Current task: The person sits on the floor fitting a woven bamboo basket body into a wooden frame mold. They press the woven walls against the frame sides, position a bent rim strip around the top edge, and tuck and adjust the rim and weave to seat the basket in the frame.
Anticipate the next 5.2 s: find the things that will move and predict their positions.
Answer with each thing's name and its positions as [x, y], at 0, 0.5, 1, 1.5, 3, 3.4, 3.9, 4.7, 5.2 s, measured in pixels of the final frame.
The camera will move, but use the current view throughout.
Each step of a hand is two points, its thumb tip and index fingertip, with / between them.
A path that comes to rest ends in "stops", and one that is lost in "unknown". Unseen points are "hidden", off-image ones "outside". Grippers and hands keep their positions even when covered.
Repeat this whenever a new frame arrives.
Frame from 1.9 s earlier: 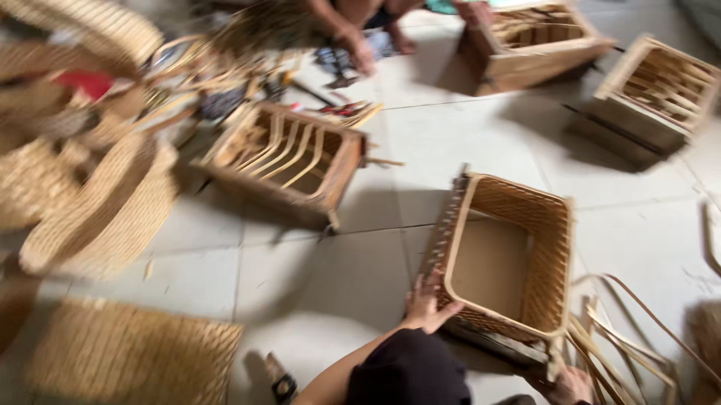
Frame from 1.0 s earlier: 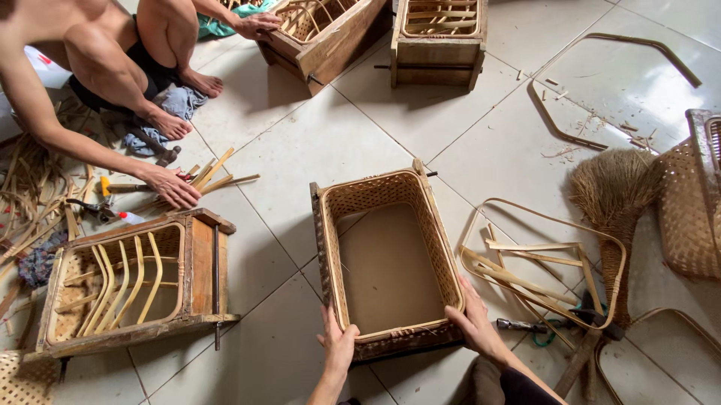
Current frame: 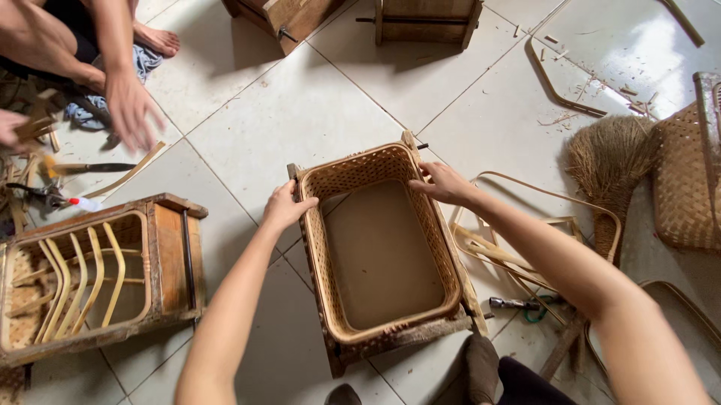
rectangular woven bamboo basket: [379, 245] [379, 254] [375, 255] [350, 262] [350, 267] [346, 270] [347, 271] [347, 272] [352, 277]
wooden frame mold with bolts: [383, 256] [383, 261] [382, 258] [373, 258] [374, 257] [368, 262] [371, 261] stops
left hand: [318, 200]/[296, 183] [305, 201]/[299, 187] [303, 209]/[294, 189] [276, 200]/[277, 197] [278, 205]/[289, 203] [270, 211]/[283, 209] [272, 209]/[283, 209] [275, 209]/[284, 209] [276, 212]/[276, 211]
right hand: [410, 184]/[418, 166] [417, 179]/[423, 171] [412, 173]/[417, 168] [414, 157]/[408, 147] [408, 166]/[403, 162] [403, 171]/[403, 169] [410, 157]/[402, 155] [413, 155]/[403, 155] [415, 161]/[409, 159]

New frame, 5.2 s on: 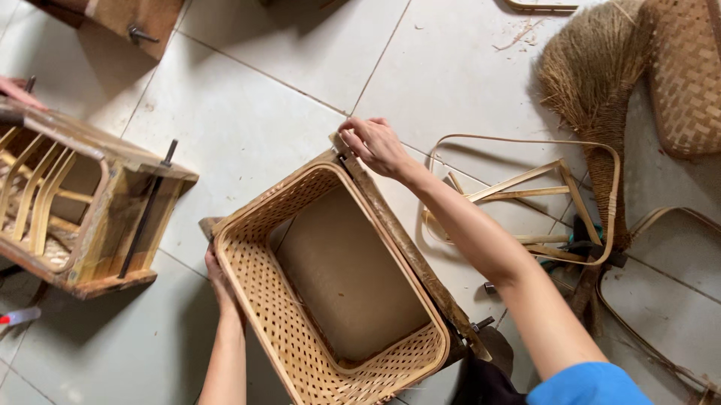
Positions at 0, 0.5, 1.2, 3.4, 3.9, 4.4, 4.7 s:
rectangular woven bamboo basket: [329, 283] [343, 269] [255, 191] hidden hidden hidden hidden
wooden frame mold with bolts: [340, 276] [348, 282] [383, 395] [383, 395] [383, 395] [383, 395] [336, 279]
left hand: [212, 251]/[218, 244] [294, 315]/[261, 279] [191, 392]/[164, 334] unknown
right hand: [349, 137]/[344, 134] [414, 265]/[399, 215] [494, 224]/[457, 162] unknown

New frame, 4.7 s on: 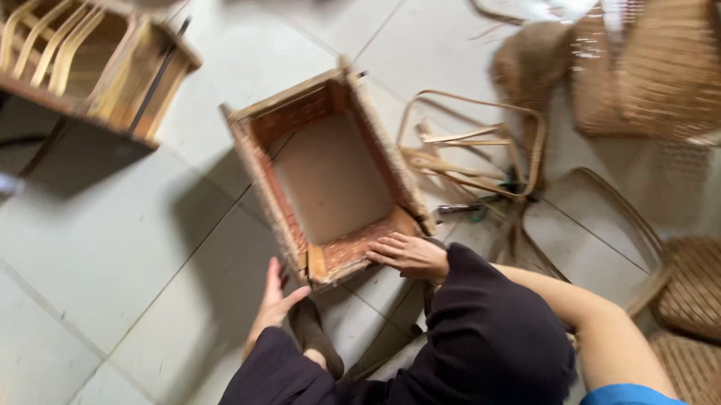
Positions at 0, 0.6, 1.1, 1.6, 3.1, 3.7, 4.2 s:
wooden frame mold with bolts: [329, 178] [322, 170] [314, 168] [318, 175] [337, 212] [332, 213] [337, 223]
left hand: [308, 289]/[275, 254] [326, 278]/[298, 258] [321, 274]/[302, 263] [323, 295]/[301, 279] [324, 162]/[310, 150] [207, 156]/[213, 167] [258, 165]/[262, 174]
right hand: [397, 261]/[371, 250] [375, 256]/[353, 247] [420, 243]/[405, 200] [417, 250]/[404, 232] [376, 168]/[381, 133] [367, 158]/[372, 133] [372, 130]/[367, 131]

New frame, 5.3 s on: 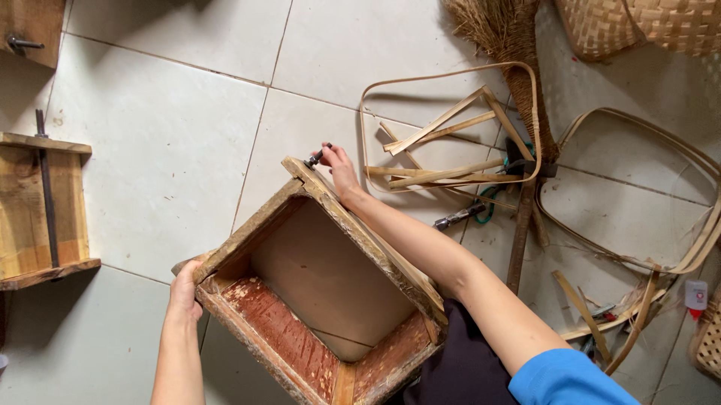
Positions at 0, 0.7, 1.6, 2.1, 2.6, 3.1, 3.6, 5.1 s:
wooden frame mold with bolts: [319, 287] [318, 288] [315, 289] [315, 289] [316, 289] [315, 289] [318, 290] [334, 259]
left hand: [200, 255]/[210, 253] [199, 256]/[210, 255] [196, 259]/[206, 260] [189, 257]/[203, 259] [197, 255]/[209, 254] [198, 259]/[210, 256] [200, 259]/[211, 256] [209, 234]/[227, 233]
right hand: [327, 143]/[320, 140] [335, 139]/[321, 139] [335, 138]/[316, 153] [336, 142]/[319, 154] [334, 140]/[321, 146] [334, 142]/[321, 143] [331, 144]/[323, 142] [298, 132]/[303, 123]

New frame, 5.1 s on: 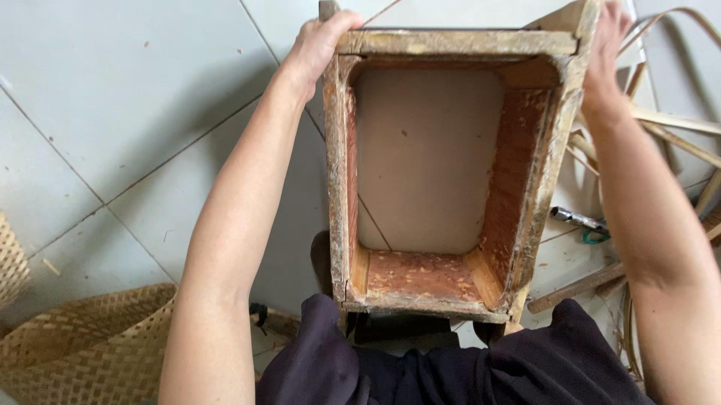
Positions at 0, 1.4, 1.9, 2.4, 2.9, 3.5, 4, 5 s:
wooden frame mold with bolts: [439, 169] [427, 79] [426, 69] [398, 62] stops
left hand: [357, 21]/[360, 36] [331, 219]/[321, 193] [325, 207]/[322, 184] [318, 214]/[302, 199] [318, 216]/[299, 196] [317, 215]/[301, 202] [317, 215]/[299, 195] [322, 218]/[307, 198]
right hand: outside [525, 255]/[531, 212] [522, 234]/[531, 201] [529, 232]/[515, 214] [524, 228]/[516, 208] [522, 228]/[510, 210] stops

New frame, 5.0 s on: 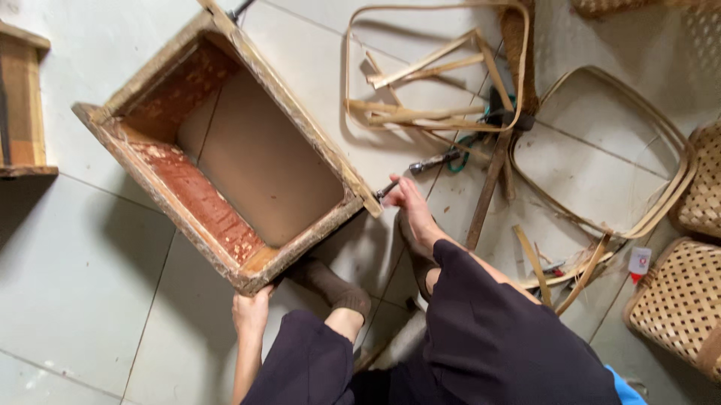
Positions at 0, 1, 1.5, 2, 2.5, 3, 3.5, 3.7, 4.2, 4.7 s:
right hand: [402, 185]/[390, 181] [402, 186]/[388, 185] [398, 186]/[388, 185] [399, 186]/[388, 184] [400, 189]/[386, 186] [398, 190]/[387, 193] [368, 185]/[375, 188] [372, 191]/[375, 189] [373, 194]/[373, 190] [427, 176]/[417, 165]

